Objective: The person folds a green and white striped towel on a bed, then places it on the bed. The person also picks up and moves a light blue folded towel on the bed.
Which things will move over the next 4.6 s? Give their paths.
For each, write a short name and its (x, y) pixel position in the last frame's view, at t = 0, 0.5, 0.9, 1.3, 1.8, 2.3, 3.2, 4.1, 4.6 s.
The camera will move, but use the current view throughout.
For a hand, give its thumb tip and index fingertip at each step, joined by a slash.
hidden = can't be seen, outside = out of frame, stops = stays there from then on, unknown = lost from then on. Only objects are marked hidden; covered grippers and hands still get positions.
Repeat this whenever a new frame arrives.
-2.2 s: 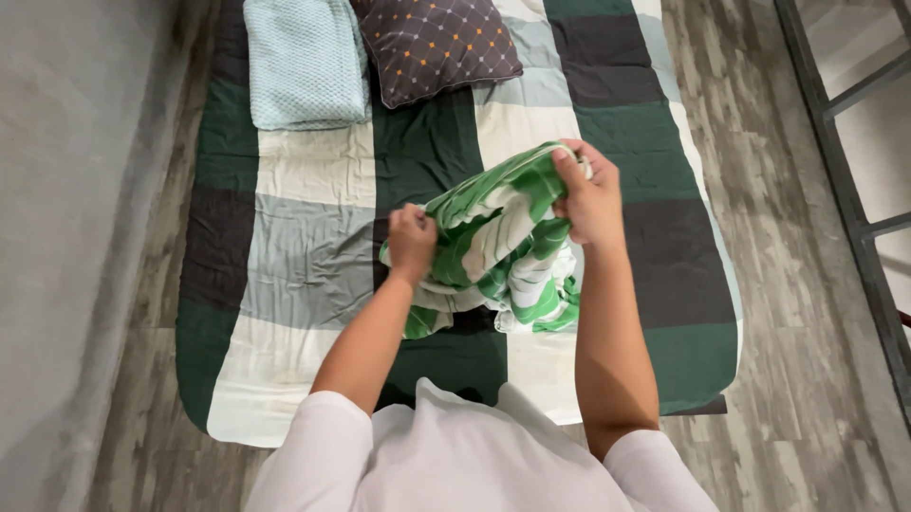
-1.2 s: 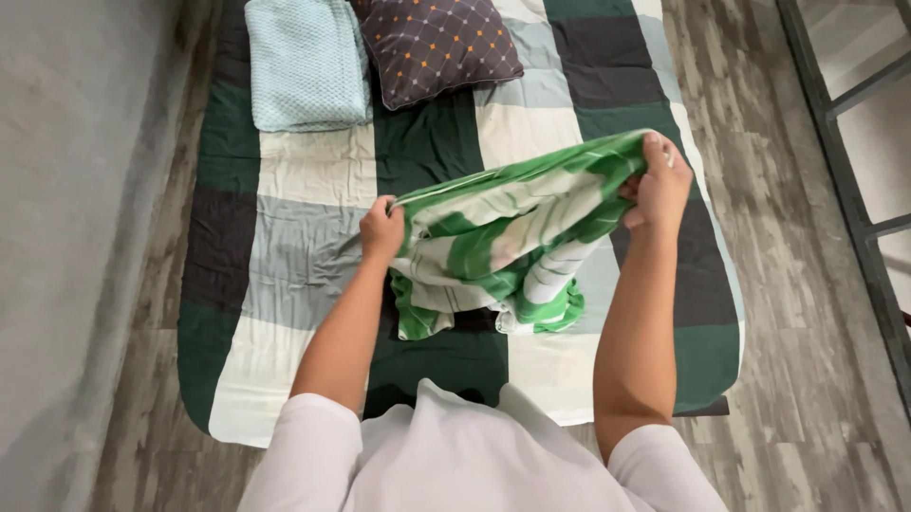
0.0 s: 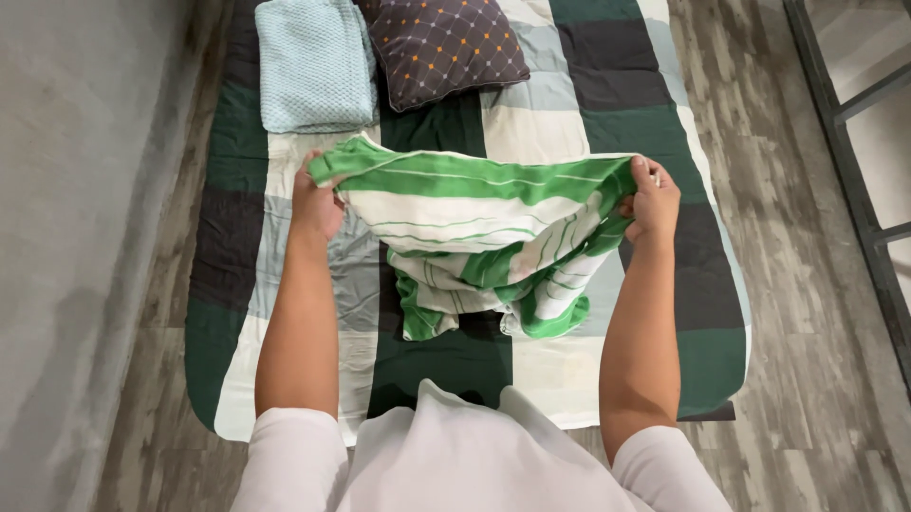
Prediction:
green and white striped towel: (487, 228) (475, 232) (493, 260) (503, 244) (496, 233) (493, 229) (500, 231) (491, 240) (488, 254)
left hand: (348, 167)/(334, 151) (229, 145)/(195, 146) (413, 196)/(413, 169) (513, 245)/(498, 215) (541, 264)/(543, 251) (519, 265)/(528, 250) (483, 264)/(494, 231) (470, 275)/(468, 239) (438, 235)/(432, 205)
right hand: (639, 157)/(631, 160) (644, 150)/(653, 145) (609, 236)/(617, 206) (561, 259)/(572, 252) (550, 269)/(548, 272) (540, 263)/(532, 266) (493, 282)/(488, 271) (511, 235)/(512, 209) (519, 220)/(522, 223)

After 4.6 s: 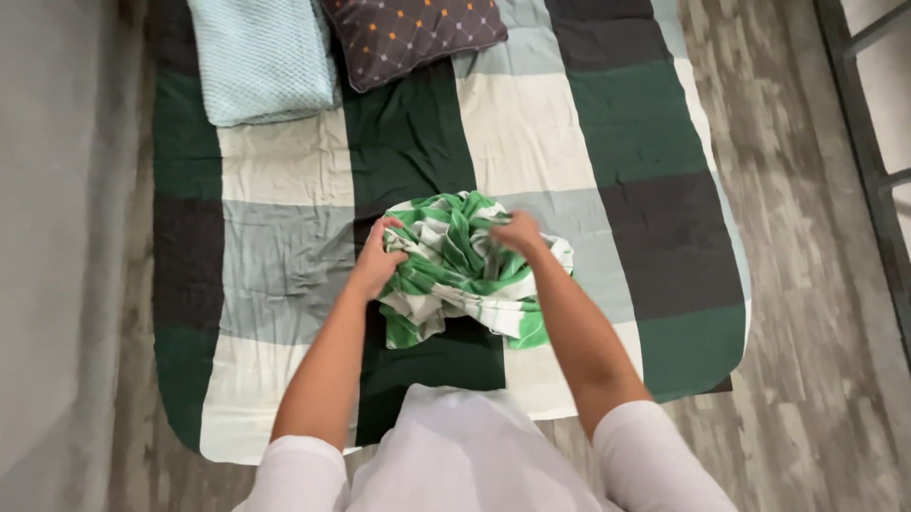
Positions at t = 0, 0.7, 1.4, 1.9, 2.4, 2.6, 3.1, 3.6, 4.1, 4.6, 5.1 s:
green and white striped towel: (463, 266) (473, 259) (459, 255) (450, 276) (458, 305) (470, 312) (469, 314) (472, 305) (441, 265) (450, 246) (448, 247)
left hand: (406, 256)/(397, 224) (206, 231)/(206, 226) (15, 247)/outside (195, 188)/(204, 177) (350, 221)/(369, 200) (414, 237)/(439, 224) (458, 237)/(478, 223) (468, 208)/(464, 171) (404, 169)/(402, 145) (390, 165)/(383, 147) (356, 147)/(344, 127)
right hand: (495, 222)/(499, 224) (710, 208)/(725, 191) (833, 173)/(856, 155) (660, 182)/(654, 170) (565, 172)/(556, 163) (516, 187)/(521, 179) (503, 207)/(480, 199) (488, 165)/(505, 153) (467, 250)/(461, 244) (437, 307)/(425, 277) (446, 317)/(437, 275)

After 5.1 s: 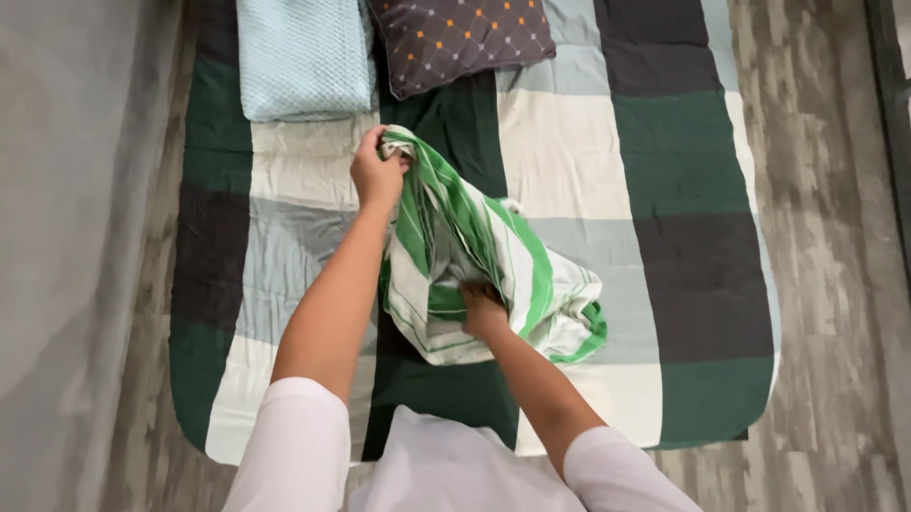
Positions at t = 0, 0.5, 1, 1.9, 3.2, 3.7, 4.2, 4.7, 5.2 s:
green and white striped towel: (477, 256) (444, 231) (457, 209) (468, 283) outside (475, 170) (468, 208) (465, 268) (470, 295)
left hand: (400, 148)/(390, 127) (313, 113)/(295, 98) (209, 110)/(189, 101) (353, 311)/(343, 299) (210, 31)/(202, 7) (342, 305)/(336, 312) (344, 365)/(334, 362) (338, 434)/(334, 430) (365, 377)/(356, 372)
right hand: (465, 325)/(460, 282) (495, 287)/(503, 277) (598, 219)/(598, 213) (571, 335)/(576, 332) (826, 90)/(841, 80) (596, 324)/(601, 319) (584, 382)/(590, 376) (575, 479)/(584, 470) (532, 379)/(531, 372)

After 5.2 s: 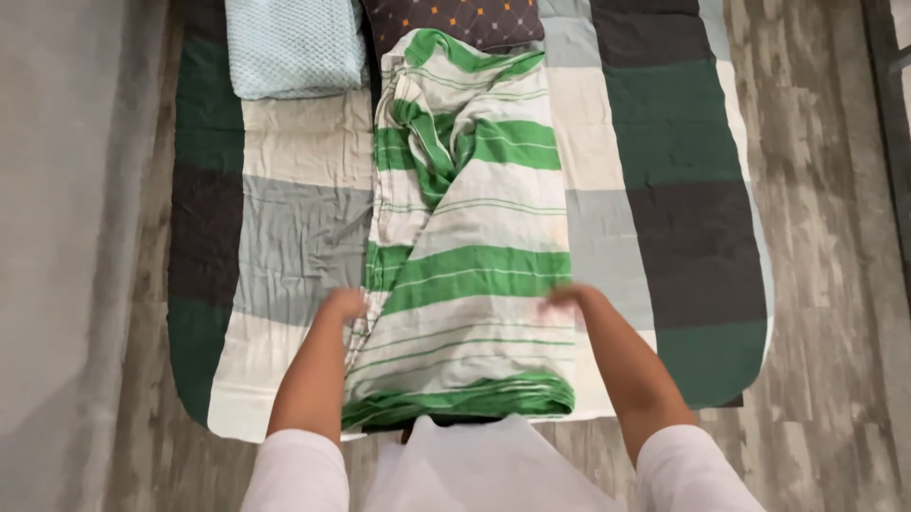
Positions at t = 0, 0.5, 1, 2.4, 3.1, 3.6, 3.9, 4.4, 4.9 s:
green and white striped towel: (467, 235) (467, 235) (477, 238) (473, 234) (466, 222) (474, 235) (475, 255) (470, 252) (468, 245)
left hand: (369, 309)/(359, 305) (425, 179)/(435, 161) (439, 176)/(444, 163) (431, 210)/(425, 217) (461, 247)/(456, 236) (502, 262)/(498, 254) (476, 252)/(480, 245) (530, 219)/(523, 187) (511, 176)/(497, 164)
right hand: (535, 310)/(534, 306) (490, 193)/(497, 168) (460, 176)/(460, 156) (439, 122)/(450, 106) (475, 38)/(480, 43) (524, 83)/(557, 87) (531, 193)/(557, 201) (531, 172)/(538, 180) (510, 141)/(500, 143)

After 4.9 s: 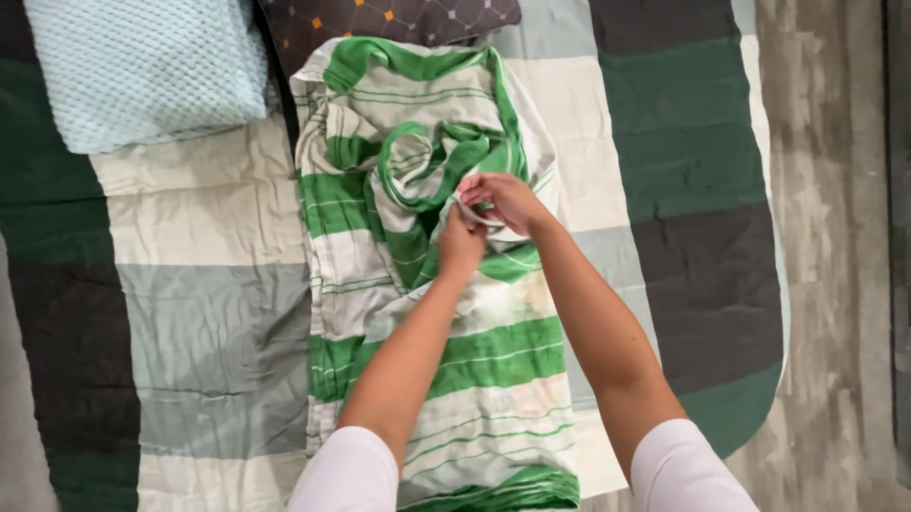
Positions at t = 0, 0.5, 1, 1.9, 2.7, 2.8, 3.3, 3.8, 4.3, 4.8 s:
green and white striped towel: (434, 277) (442, 279) (442, 278) (433, 274) (439, 271) (457, 251) (498, 237) (467, 218) (425, 65) (406, 187)
left hand: (483, 222)/(464, 205) (372, 164)/(399, 150) (319, 98)/(282, 67) (330, 196)/(279, 177) (296, 212)/(304, 179) (265, 201)/(271, 141) (24, 183)/(30, 63) (241, 65)/(206, 18) (252, 143)/(89, 63) (353, 324)/(334, 307)
right hand: (481, 183)/(467, 188) (446, 159)/(454, 161) (431, 75)/(436, 47) (516, 187)/(533, 166) (608, 133)/(580, 130) (695, 88)/(662, 78) outside/(901, 20) outside/(744, 5) (669, 86)/(649, 90) (515, 289)/(522, 275)

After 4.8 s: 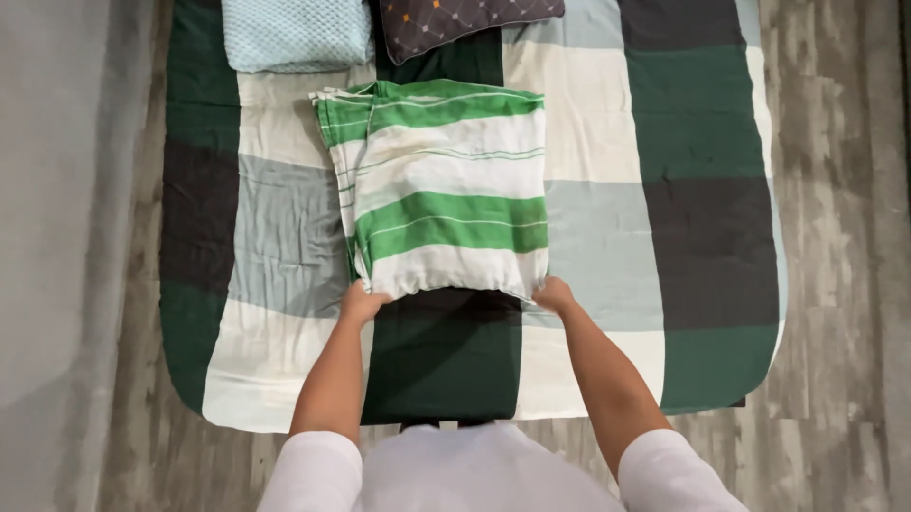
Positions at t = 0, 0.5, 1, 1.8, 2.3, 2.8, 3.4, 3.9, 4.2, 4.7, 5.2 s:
green and white striped towel: (444, 192) (446, 208) (450, 217) (444, 236) (443, 237) (447, 244) (446, 242) (436, 171) (430, 147) (430, 153) (438, 176)
left hand: (388, 299)/(373, 285) (391, 267)/(376, 267) (361, 316)/(372, 299) (370, 370)/(369, 358) (373, 342)/(369, 339) (366, 405)/(351, 381) (362, 373)/(347, 374) (292, 111)/(290, 106) (345, 161)/(330, 152) (357, 144)/(310, 153) (373, 169)/(375, 188)
right hand: (533, 294)/(541, 285) (533, 254)/(533, 256) (562, 303)/(562, 303) (544, 360)/(546, 362) (535, 320)/(544, 307) (541, 376)/(553, 379) (552, 350)/(552, 356) (569, 116)/(562, 113) (538, 125)/(544, 120) (510, 157)/(533, 167) (500, 160)/(505, 168)

